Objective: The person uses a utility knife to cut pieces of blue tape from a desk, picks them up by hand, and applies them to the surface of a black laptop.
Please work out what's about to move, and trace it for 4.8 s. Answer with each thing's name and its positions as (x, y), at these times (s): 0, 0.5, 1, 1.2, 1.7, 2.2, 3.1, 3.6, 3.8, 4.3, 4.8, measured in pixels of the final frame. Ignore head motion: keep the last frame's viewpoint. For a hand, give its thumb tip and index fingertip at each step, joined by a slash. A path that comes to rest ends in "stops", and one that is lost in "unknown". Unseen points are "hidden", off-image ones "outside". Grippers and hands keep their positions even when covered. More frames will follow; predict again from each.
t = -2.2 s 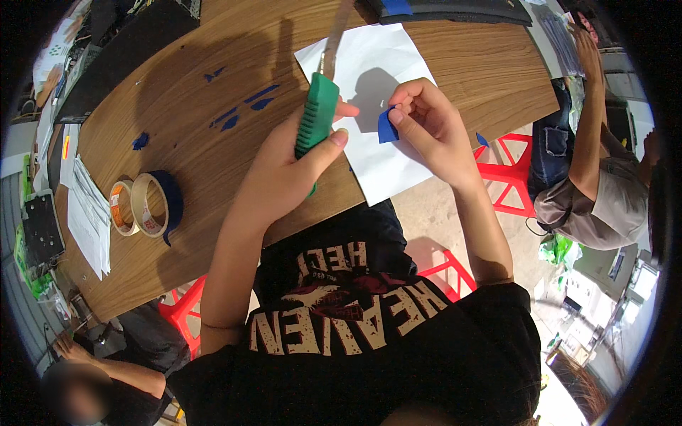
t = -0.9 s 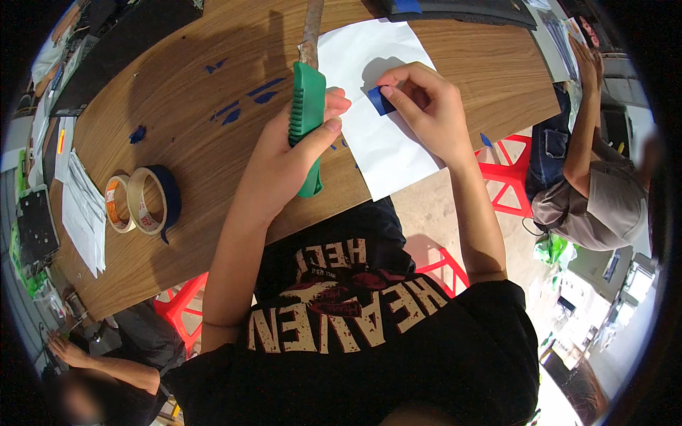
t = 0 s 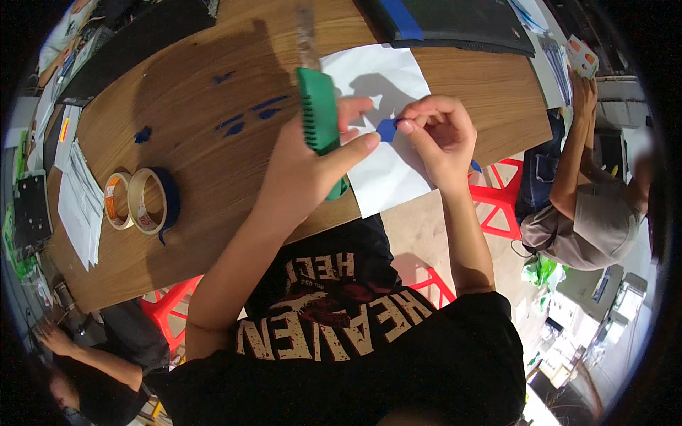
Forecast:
green utility knife: (317, 104) (346, 87) (330, 84) (330, 88) (326, 88) (325, 97) (313, 97) (390, 101) (412, 98) (383, 69) outside
small piece of blue tape: (387, 130) (396, 110) (375, 116) (370, 119) (366, 117) (352, 128) (345, 139) (388, 151) (419, 137) (414, 108) (362, 9)
white sheet of paper: (382, 122) (410, 111) (471, 102) (505, 89) (514, 99) (574, 86) (562, 57) hidden hidden hidden hidden
black laptop: (453, 21) (453, 21) (453, 21) (453, 21) (453, 21) (453, 21) (453, 21) (453, 21) (453, 21) (453, 21) (421, 2)
left hand: (368, 131)/(363, 128) (392, 108)/(378, 98) (378, 109)/(361, 97) (375, 111)/(354, 103) (371, 111)/(352, 100) (360, 121)/(342, 104) (344, 133)/(324, 112) (413, 140)/(399, 124) (442, 135)/(425, 122) (426, 100)/(410, 95) outside
right hand: (399, 123)/(410, 106) (432, 76)/(429, 67) (485, 118)/(485, 99) (510, 98)/(514, 86) (512, 97)/(525, 81) (589, 100)/(602, 98) (560, 67)/(579, 65) (594, 86)/(602, 80) (528, 172)/(529, 131) (491, 84)/(500, 54) outside

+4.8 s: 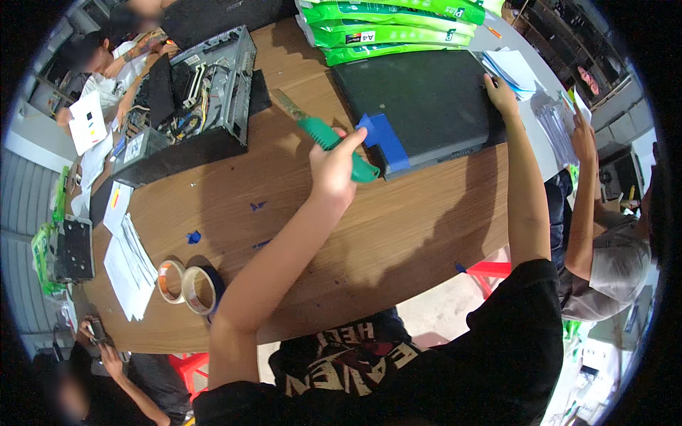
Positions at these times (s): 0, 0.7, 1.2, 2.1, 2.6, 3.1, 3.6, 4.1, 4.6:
green utility knife: (321, 133) (333, 191) (329, 261) (316, 300) (390, 315) (441, 242) (422, 231) (422, 231) (422, 259)
small piece of blue tape: (368, 130) (373, 178) (388, 247) (380, 151) stops
black laptop: (421, 106) (417, 146) (415, 178) (406, 192) stops
left hand: (364, 132)/(343, 134) (377, 197)/(358, 192) (370, 274)/(353, 274) (344, 326)/(338, 311) (387, 371)/(387, 335) (361, 291)/(366, 253) (363, 292)/(368, 255) (361, 287)/(368, 255) (339, 263)/(348, 255)
right hand: (482, 74)/(492, 73) (486, 112)/(500, 105) (490, 157)/(502, 135) (395, 143)/(403, 119) (372, 313)/(377, 324) (418, 242)/(448, 215) (401, 229)/(421, 217) (402, 228)/(411, 215) (422, 253)/(419, 236)

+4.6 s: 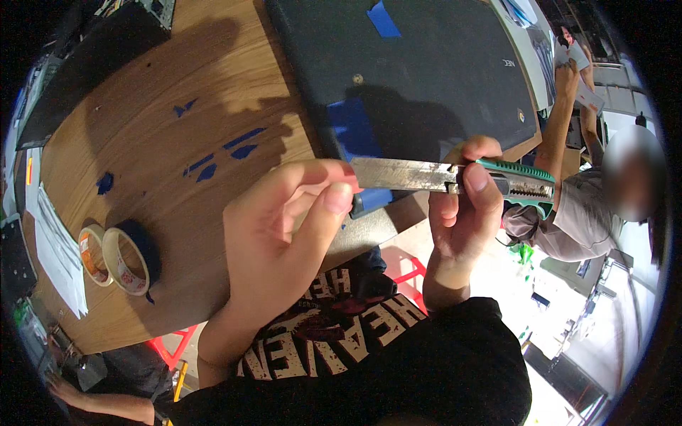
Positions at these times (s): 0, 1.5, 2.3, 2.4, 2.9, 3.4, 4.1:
green utility knife: (469, 179) (442, 160) (429, 159) (427, 162) (426, 168) (419, 163) (425, 156)
left hand: (339, 188)/(347, 171) (349, 187)/(341, 132) (357, 195)/(343, 135) (358, 193)/(345, 135) (358, 193)/(344, 135) (360, 192)/(350, 140) (367, 198)/(348, 149)
right hand: (473, 170)/(460, 142) (398, 139)/(411, 128) (393, 149)/(400, 130) (394, 159)/(400, 137) (395, 169)/(399, 146) (388, 166)/(393, 147) (403, 163)/(408, 147)

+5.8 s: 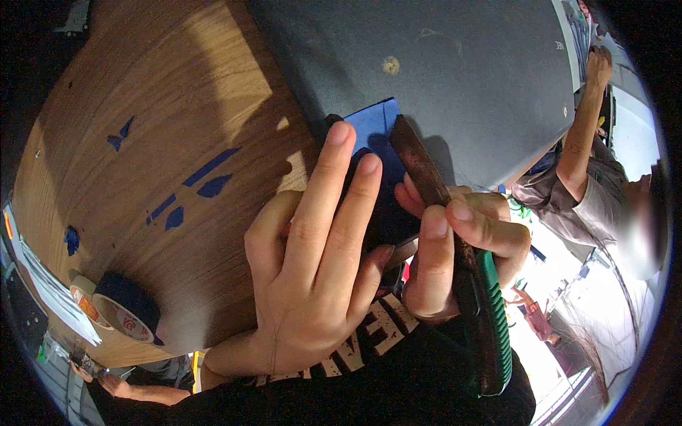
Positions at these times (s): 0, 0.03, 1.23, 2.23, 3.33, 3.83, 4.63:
green utility knife: (467, 256) (465, 255) (485, 205) (474, 199) (414, 270) (493, 248) (426, 279)
left hand: (381, 249)/(354, 165) (379, 249)/(353, 165) (370, 259)/(355, 185) (375, 257)/(356, 185) (333, 295)/(306, 239) (337, 287)/(314, 228) (355, 290)/(319, 219)
right hand: (422, 216)/(453, 211) (420, 215)/(452, 211) (441, 196)/(476, 180) (437, 197)/(461, 187) (381, 265)/(408, 255) (457, 248)/(503, 225) (383, 262)/(427, 255)

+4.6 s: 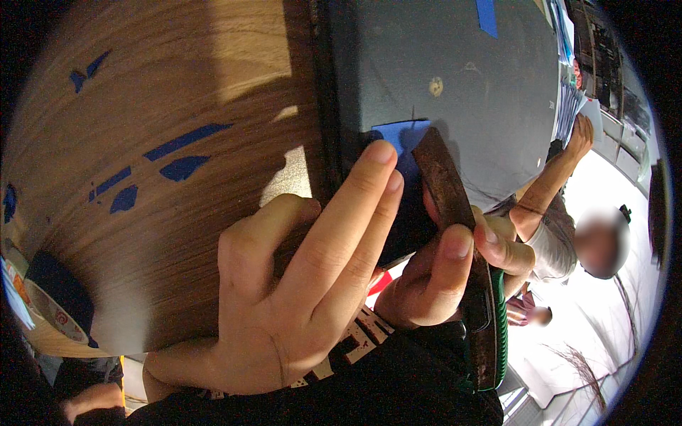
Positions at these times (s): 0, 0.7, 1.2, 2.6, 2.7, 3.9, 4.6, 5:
green utility knife: (476, 256) (477, 256) (472, 259) (532, 207) (532, 202) (528, 184) (521, 201) (552, 200)
left hand: (383, 273)/(366, 183) (397, 271)/(365, 182) (384, 258)/(368, 179) (377, 261)/(388, 177) (370, 257)/(392, 173) (407, 236)/(404, 160) (361, 253)/(376, 172) (375, 255)/(395, 169)
right hand: (434, 237)/(474, 233) (435, 228)/(477, 224) (437, 231)/(476, 224) (504, 199)/(528, 190) (493, 199)/(521, 189) (485, 175)/(527, 163) (468, 201)/(510, 175) (526, 233)/(542, 198)

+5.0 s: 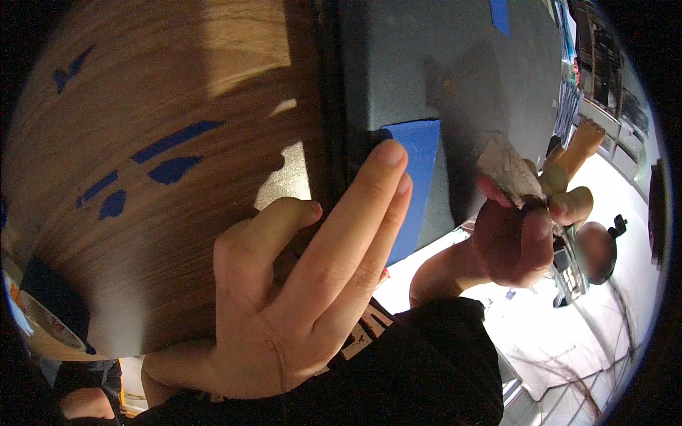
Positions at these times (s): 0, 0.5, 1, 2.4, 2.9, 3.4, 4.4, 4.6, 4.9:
green utility knife: (549, 224) (509, 254) (493, 259) (517, 277) (514, 243) (521, 229) (473, 296) (474, 301) (470, 305)
left hand: (356, 273)/(375, 189) (407, 289)/(368, 193) (380, 288)/(349, 201) (405, 314)/(403, 247) (414, 280)/(403, 208) (418, 272)/(406, 196) (387, 282)/(355, 213) (377, 277)/(357, 213) (387, 287)/(355, 217)
right hand: (517, 259)/(538, 219) (490, 225)/(518, 227) (472, 231)/(504, 232) (487, 282)/(506, 267) (478, 242)/(502, 231) (491, 238)/(516, 226) (438, 258)/(477, 266) (444, 266)/(483, 270) (439, 267)/(479, 275)

